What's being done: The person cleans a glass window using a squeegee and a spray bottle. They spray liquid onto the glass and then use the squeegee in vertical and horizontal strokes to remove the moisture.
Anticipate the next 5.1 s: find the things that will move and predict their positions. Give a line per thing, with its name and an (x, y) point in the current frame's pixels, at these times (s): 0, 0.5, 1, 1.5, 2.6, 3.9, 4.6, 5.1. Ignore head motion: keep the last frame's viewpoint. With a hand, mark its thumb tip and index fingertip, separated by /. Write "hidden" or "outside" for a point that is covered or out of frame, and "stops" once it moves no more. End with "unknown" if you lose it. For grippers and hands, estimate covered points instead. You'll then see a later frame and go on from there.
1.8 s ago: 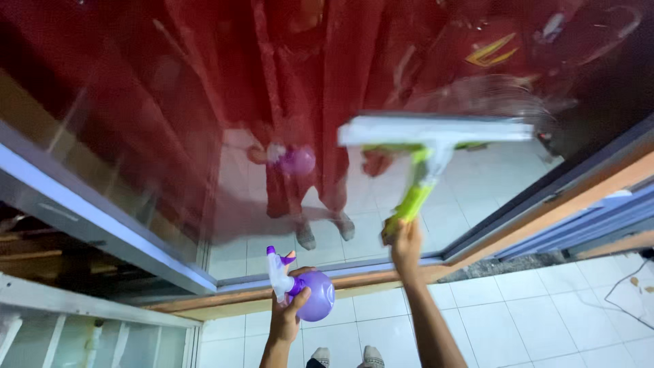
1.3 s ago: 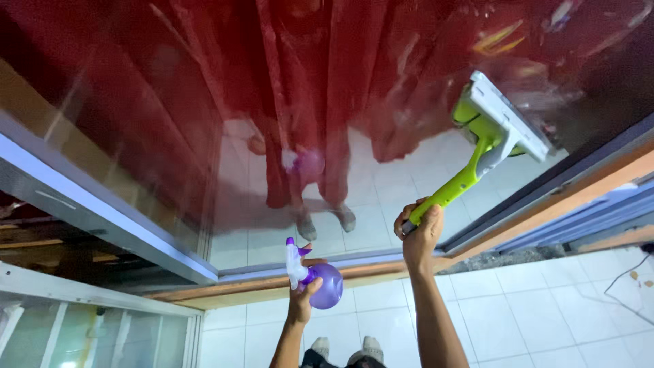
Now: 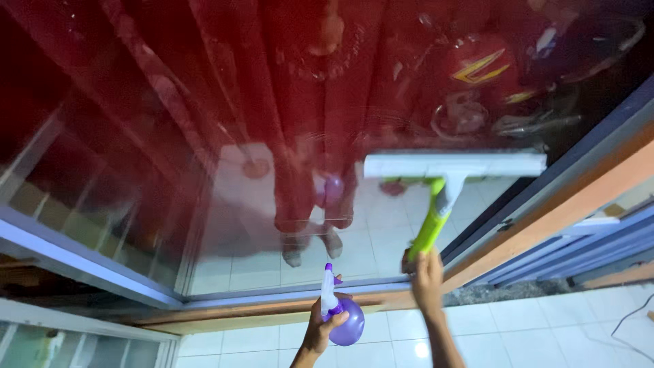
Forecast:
green and white squeegee: (446, 191) (471, 175) (432, 191) (375, 228) (273, 257) (300, 256) (370, 248) (349, 214)
purple spray bottle: (341, 316) (345, 329) (342, 321) (309, 308) (214, 327) (220, 322) (258, 317) (278, 316)
left hand: (344, 317)/(345, 293) (349, 325)/(336, 295) (347, 320)/(332, 293) (316, 309)/(310, 281) (216, 326)/(218, 292) (220, 321)/(221, 287) (258, 318)/(251, 285) (279, 318)/(272, 289)
right hand: (419, 254)/(410, 250) (440, 244)/(429, 232) (415, 248)/(405, 238) (364, 276)/(357, 266) (265, 301)/(260, 301) (284, 301)/(279, 298) (348, 295)/(336, 297) (327, 265)/(320, 265)

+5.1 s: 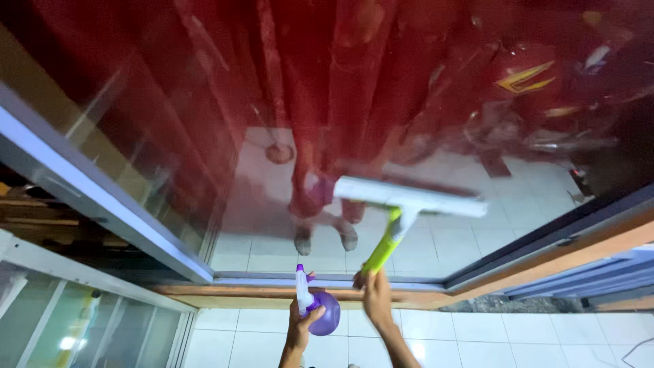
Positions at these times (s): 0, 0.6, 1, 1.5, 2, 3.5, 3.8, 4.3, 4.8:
green and white squeegee: (401, 219) (339, 223) (317, 198) (358, 114) (417, 188) (487, 211) (456, 237) (439, 266) (459, 227)
purple spray bottle: (318, 309) (296, 301) (258, 306) (248, 307) (282, 300) (363, 310) (368, 317) (354, 322) (365, 310)
left hand: (320, 311)/(312, 281) (299, 303)/(288, 276) (261, 307)/(255, 282) (250, 307)/(247, 283) (288, 300)/(279, 277) (369, 308)/(356, 280) (374, 316)/(357, 284) (360, 315)/(347, 285) (373, 309)/(360, 282)
right hand: (374, 266)/(364, 265) (328, 270)/(324, 272) (306, 255)/(304, 257) (337, 222)/(332, 217) (392, 249)/(382, 246) (461, 263)/(449, 263) (445, 284)/(435, 285) (433, 300)/(421, 300) (442, 270)/(432, 274)

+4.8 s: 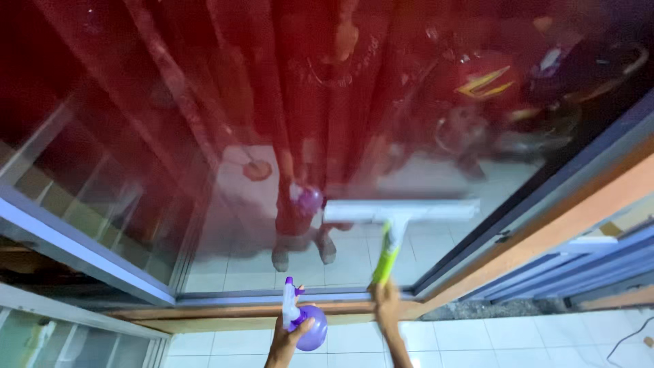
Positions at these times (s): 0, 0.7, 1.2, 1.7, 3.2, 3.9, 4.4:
green and white squeegee: (394, 232) (348, 273) (325, 254) (288, 233) (230, 258) (294, 249) (342, 253)
purple spray bottle: (305, 323) (274, 329) (243, 328) (194, 320) (136, 340) (176, 330) (225, 325)
left hand: (310, 322)/(302, 295) (280, 330)/(269, 296) (248, 325)/(240, 298) (199, 318)/(191, 292) (141, 338)/(128, 313) (182, 325)/(174, 300) (229, 325)/(222, 299)
right hand: (379, 277)/(372, 282) (340, 306)/(336, 304) (307, 288)/(309, 282) (259, 276)/(261, 270) (210, 302)/(217, 301) (271, 293)/(272, 293) (317, 291)/(316, 293)

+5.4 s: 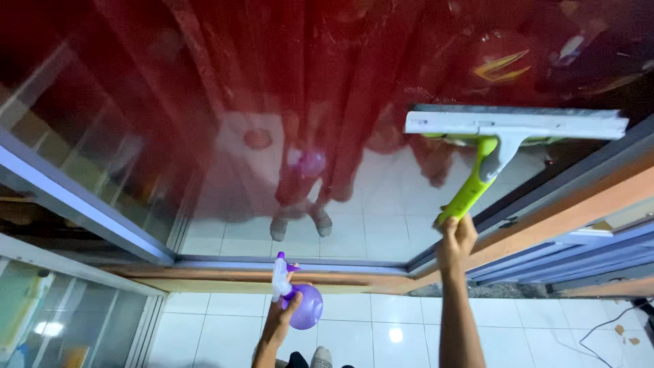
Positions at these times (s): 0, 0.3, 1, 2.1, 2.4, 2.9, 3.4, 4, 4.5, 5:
green and white squeegee: (494, 155) (415, 235) (419, 240) (276, 217) (232, 234) (203, 240) (206, 222) (241, 177) (278, 194) (303, 242)
purple spray bottle: (297, 302) (305, 307) (286, 296) (168, 287) (152, 284) (125, 283) (122, 283) (136, 277) (151, 276) (206, 279)
left hand: (299, 295)/(293, 271) (309, 305)/(299, 277) (293, 295)/(289, 275) (172, 287)/(173, 262) (157, 281)/(156, 258) (129, 278)/(126, 256) (126, 280)/(124, 260) (141, 274)/(141, 256) (154, 273)/(152, 253) (210, 271)/(203, 251)
right hand: (446, 223)/(438, 218) (398, 271)/(393, 273) (389, 262)/(386, 256) (242, 254)/(248, 249) (209, 275)/(215, 269) (184, 282)/(193, 280) (181, 264)/(189, 262) (207, 235)/(212, 227) (251, 239)/(256, 230) (286, 277)/(286, 273)

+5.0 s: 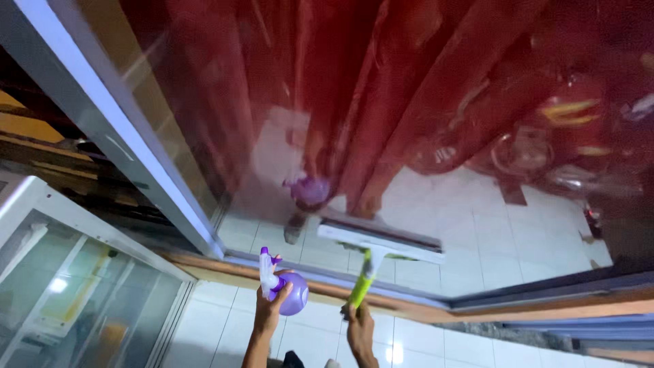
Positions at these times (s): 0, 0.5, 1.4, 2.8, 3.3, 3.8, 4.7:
green and white squeegee: (372, 261) (432, 260) (539, 243) (346, 195) (302, 222) (351, 242) (408, 229)
purple spray bottle: (285, 289) (346, 301) (367, 303) (286, 293) (233, 289) (268, 286) (311, 284)
left hand: (291, 281)/(281, 258) (352, 300)/(339, 273) (374, 302)/(364, 279) (293, 289)/(287, 274) (240, 285)/(231, 265) (272, 288)/(265, 258) (318, 283)/(305, 254)
right hand: (354, 295)/(351, 290) (410, 298)/(405, 297) (490, 283)/(481, 269) (361, 252)/(362, 248) (308, 272)/(309, 274) (331, 285)/(323, 290) (413, 275)/(411, 275)

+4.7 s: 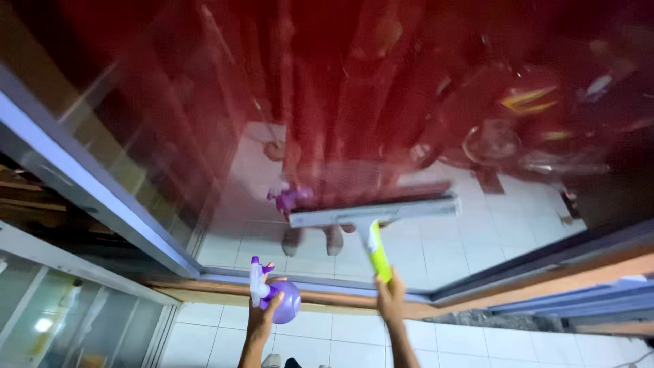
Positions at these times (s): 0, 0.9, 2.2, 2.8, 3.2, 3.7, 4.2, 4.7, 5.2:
green and white squeegee: (370, 231) (481, 220) (288, 249) (323, 244) (427, 192) (379, 254) (422, 256) (469, 217) (484, 195)
purple spray bottle: (277, 297) (321, 311) (215, 297) (214, 300) (226, 301) (264, 310) (317, 312) (322, 305) (293, 300)
left hand: (282, 296)/(270, 268) (326, 308)/(317, 289) (220, 292)/(212, 275) (219, 296)/(215, 278) (230, 299)/(227, 283) (268, 305)/(258, 289) (323, 307)/(316, 295) (327, 300)/(320, 287) (299, 295)/(293, 284)
right hand: (379, 276)/(378, 276) (434, 264)/(417, 271) (281, 286)/(279, 291) (306, 284)/(298, 290) (383, 254)/(362, 253) (369, 287)/(359, 290) (407, 297)/(396, 294) (437, 270)/(432, 270) (417, 252)/(415, 244)

